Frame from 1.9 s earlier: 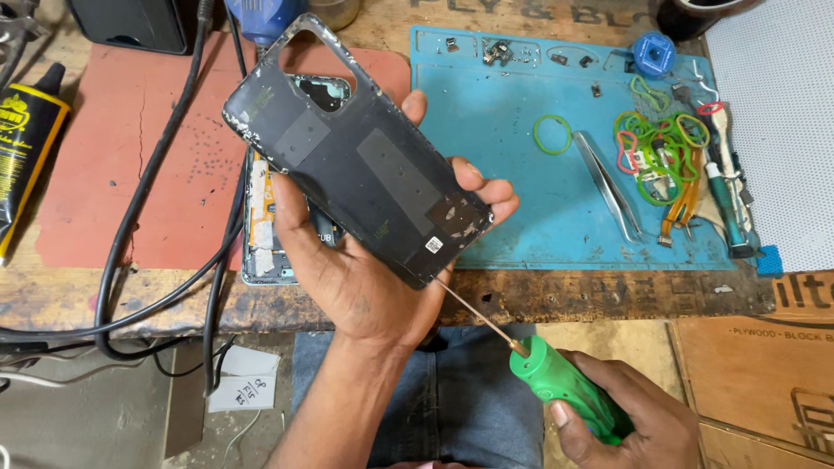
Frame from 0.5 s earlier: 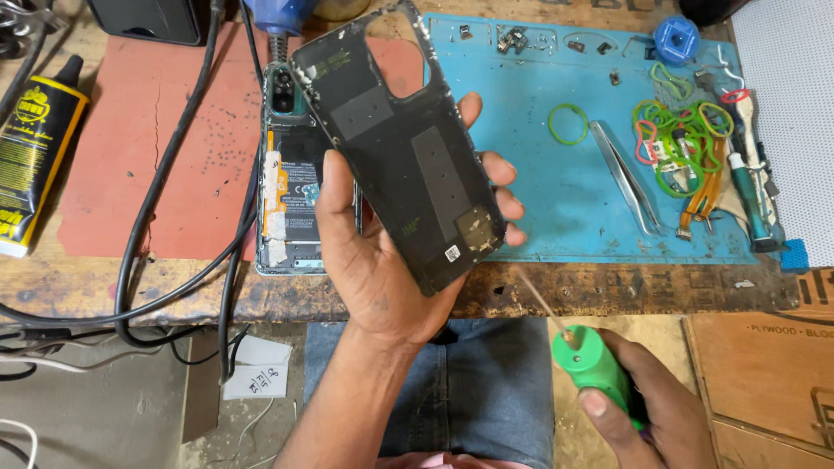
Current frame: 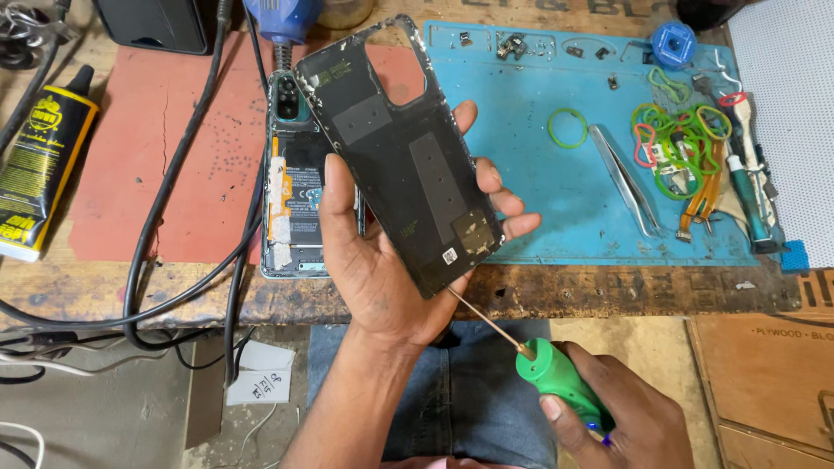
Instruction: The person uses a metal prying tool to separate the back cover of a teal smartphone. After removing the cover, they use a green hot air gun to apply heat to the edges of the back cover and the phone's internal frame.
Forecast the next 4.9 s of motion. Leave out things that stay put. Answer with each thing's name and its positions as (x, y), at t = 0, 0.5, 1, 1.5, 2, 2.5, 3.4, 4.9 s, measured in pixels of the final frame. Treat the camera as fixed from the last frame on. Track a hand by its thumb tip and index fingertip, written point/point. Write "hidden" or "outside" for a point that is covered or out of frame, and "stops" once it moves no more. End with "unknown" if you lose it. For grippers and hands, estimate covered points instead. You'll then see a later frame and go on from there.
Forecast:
black phone back cover: (400, 159) (403, 163) (452, 176) (397, 161) (407, 177) (411, 182) (418, 187) (449, 289)
green handheld tool with metal rod: (562, 383) (568, 384) (593, 378) (555, 384) (596, 354) (601, 333) (595, 317) (648, 311)
left hand: (319, 164)/(467, 123) (322, 163)/(472, 124) (370, 151)/(512, 160) (303, 180)/(466, 138) (319, 189)/(483, 151) (332, 193)/(488, 172) (345, 197)/(507, 169) (420, 211)/(520, 153)
right hand: (546, 399)/(560, 346) (555, 398)/(567, 344) (582, 398)/(593, 342) (548, 404)/(555, 351) (594, 374)/(606, 314) (596, 350)/(615, 296) (589, 336)/(612, 282) (634, 337)/(666, 267)

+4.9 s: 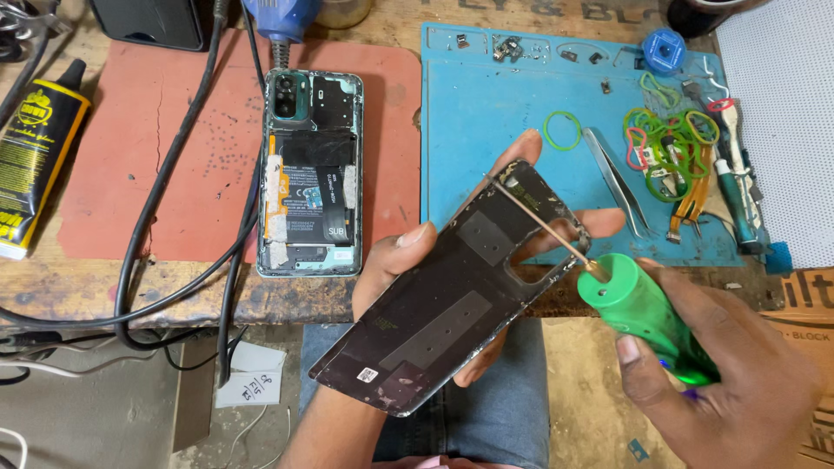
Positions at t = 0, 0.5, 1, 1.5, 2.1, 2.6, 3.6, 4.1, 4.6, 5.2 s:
black phone back cover: (446, 290) (434, 297) (430, 301) (457, 305) (422, 209) (352, 177) (353, 170) (351, 172) (380, 177) (386, 199)
green handheld tool with metal rod: (641, 314) (642, 315) (636, 320) (703, 322) (588, 323) (588, 378) (603, 361) (605, 359) (595, 344) (577, 321)
left hand: (419, 212)/(518, 156) (411, 217)/(508, 157) (407, 215)/(517, 147) (447, 195)/(546, 171) (393, 319)/(476, 143) (274, 210)/(438, 134) (290, 210)/(455, 129) (291, 214)/(454, 128) (354, 223)/(456, 136) (390, 272)/(471, 170)
right hand: (628, 339)/(659, 271) (632, 337)/(659, 273) (618, 342)/(653, 273) (660, 334)/(667, 288) (528, 322)/(558, 290) (587, 403)/(593, 344) (595, 378)/(607, 318) (592, 377)/(609, 317) (587, 365)/(603, 305) (567, 340)/(587, 281)

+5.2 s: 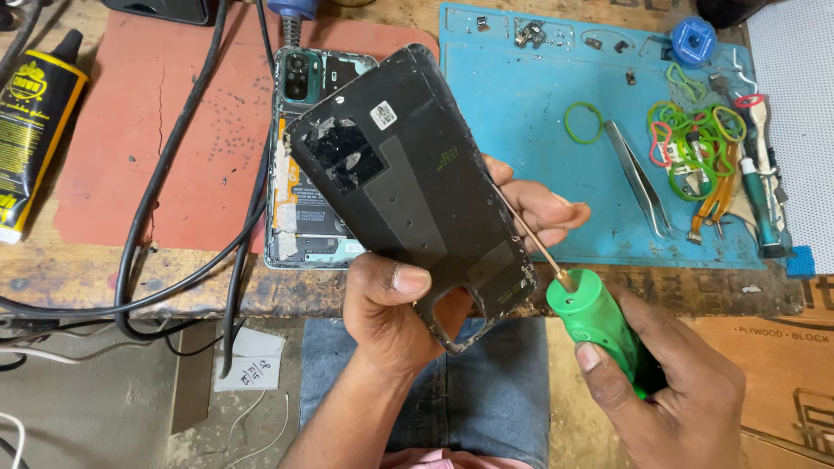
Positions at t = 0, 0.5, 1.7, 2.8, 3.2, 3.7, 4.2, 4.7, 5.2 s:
black phone back cover: (412, 195) (411, 200) (409, 205) (428, 215) (424, 208) (442, 214) (461, 236) (457, 255) (470, 263)
green handheld tool with metal rod: (597, 326) (594, 326) (599, 339) (600, 327) (597, 320) (611, 324) (646, 316) (616, 331) (623, 318)
left hand: (417, 279)/(503, 165) (419, 288)/(499, 170) (425, 284)/(496, 156) (458, 292)/(509, 177) (475, 283)/(513, 172) (486, 288)/(536, 188) (427, 282)/(518, 144) (406, 296)/(504, 141) (411, 332)/(509, 199)
right hand: (585, 345)/(609, 284) (586, 350)/(602, 291) (587, 359)/(607, 299) (590, 350)/(614, 285) (587, 346)/(615, 284) (602, 349)/(626, 289) (635, 343)/(654, 282) (604, 354)/(628, 291) (613, 341)/(636, 275)

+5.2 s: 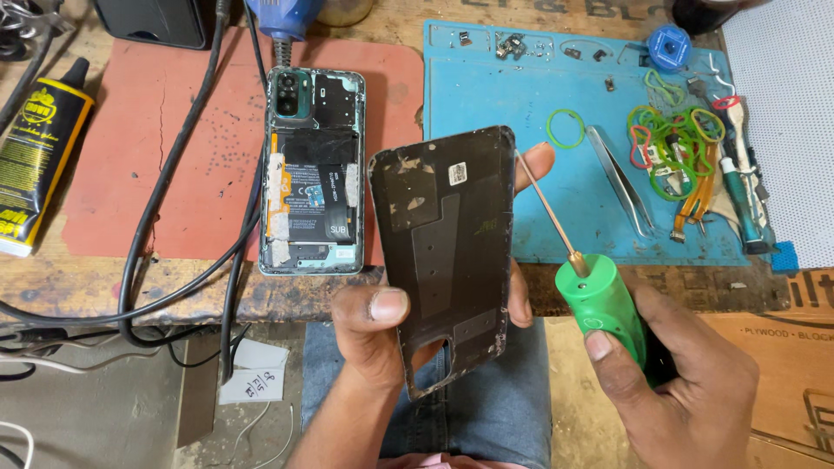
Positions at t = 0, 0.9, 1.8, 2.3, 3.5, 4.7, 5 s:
black phone back cover: (446, 257) (431, 267) (430, 267) (431, 268) (423, 282) (435, 255) (404, 213)
green handheld tool with metal rod: (602, 310) (596, 315) (593, 316) (594, 317) (594, 319) (588, 292) (646, 327)
left hand: (389, 319)/(484, 198) (385, 316)/(500, 199) (383, 324)/(496, 212) (383, 326)/(497, 235) (360, 318)/(478, 147) (396, 317)/(487, 146) (346, 226)/(442, 140)
right hand: (593, 331)/(613, 268) (587, 337)/(608, 272) (582, 340)/(602, 274) (582, 341)/(602, 277) (579, 336)/(604, 271) (578, 314)/(604, 250) (647, 343)/(652, 282)

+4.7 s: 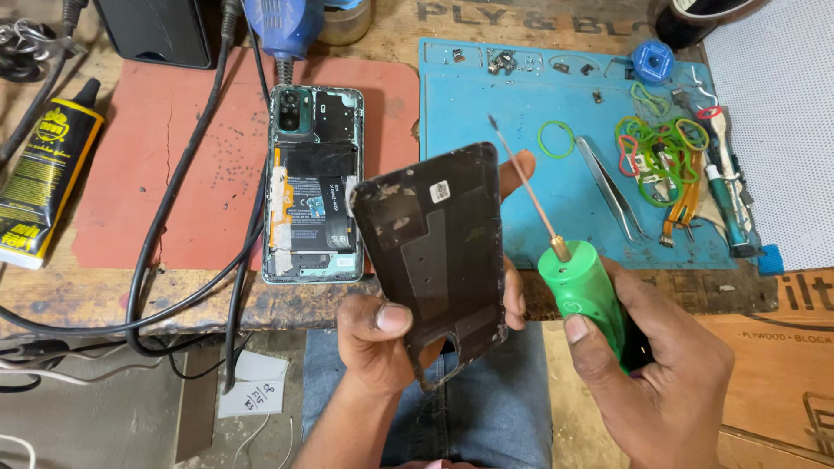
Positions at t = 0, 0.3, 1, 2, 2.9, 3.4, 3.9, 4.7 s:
black phone back cover: (437, 261) (406, 221) (332, 202) (340, 206) (346, 207) (341, 206) (339, 199) (335, 204)
green handheld tool with metal rod: (584, 297) (640, 331) (544, 411) (558, 397) (546, 423) (582, 382) (543, 398) (526, 419)
left hand: (401, 318)/(484, 158) (352, 234)/(442, 153) (247, 258)/(374, 165) (254, 247)/(386, 164) (257, 243)/(384, 168) (257, 243)/(375, 163) (259, 240)/(379, 163) (252, 252)/(376, 168)
right hand: (574, 318)/(598, 257) (641, 346)/(645, 287) (539, 425)/(550, 376) (542, 413)/(566, 364) (540, 430)/(543, 382) (570, 388)/(590, 342) (524, 409)/(532, 356) (517, 432)/(518, 377)

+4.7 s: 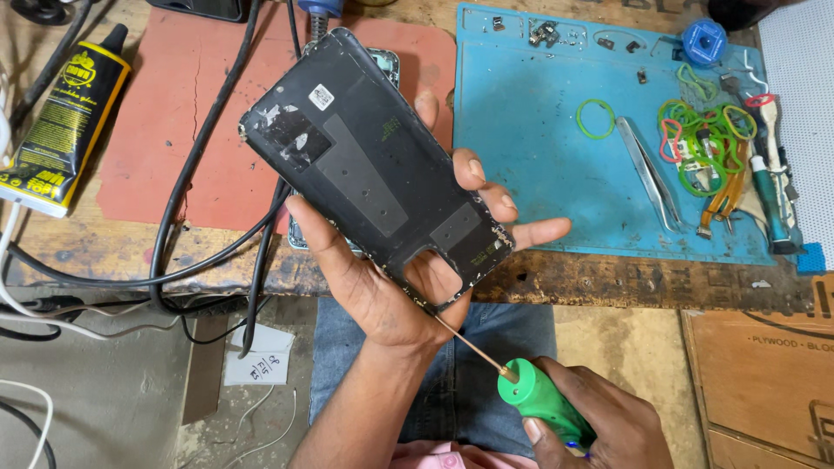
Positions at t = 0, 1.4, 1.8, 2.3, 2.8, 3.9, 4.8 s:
black phone back cover: (377, 167) (366, 180) (367, 180) (404, 172) (399, 166) (386, 193) (388, 214)
green handheld tool with metal rod: (545, 403) (499, 372) (494, 368) (541, 392) (550, 394) (543, 377) (524, 380)
left hand: (287, 212)/(423, 130) (277, 240)/(430, 142) (280, 241)/(436, 147) (310, 206)/(434, 125) (300, 207)/(432, 143) (275, 232)/(427, 149) (258, 242)/(435, 196)
right hand: (535, 415)/(539, 361) (489, 390)/(499, 331) (482, 390)/(494, 328) (528, 404)/(533, 349) (535, 400)/(543, 352) (534, 386)/(543, 339) (508, 392)/(516, 335)

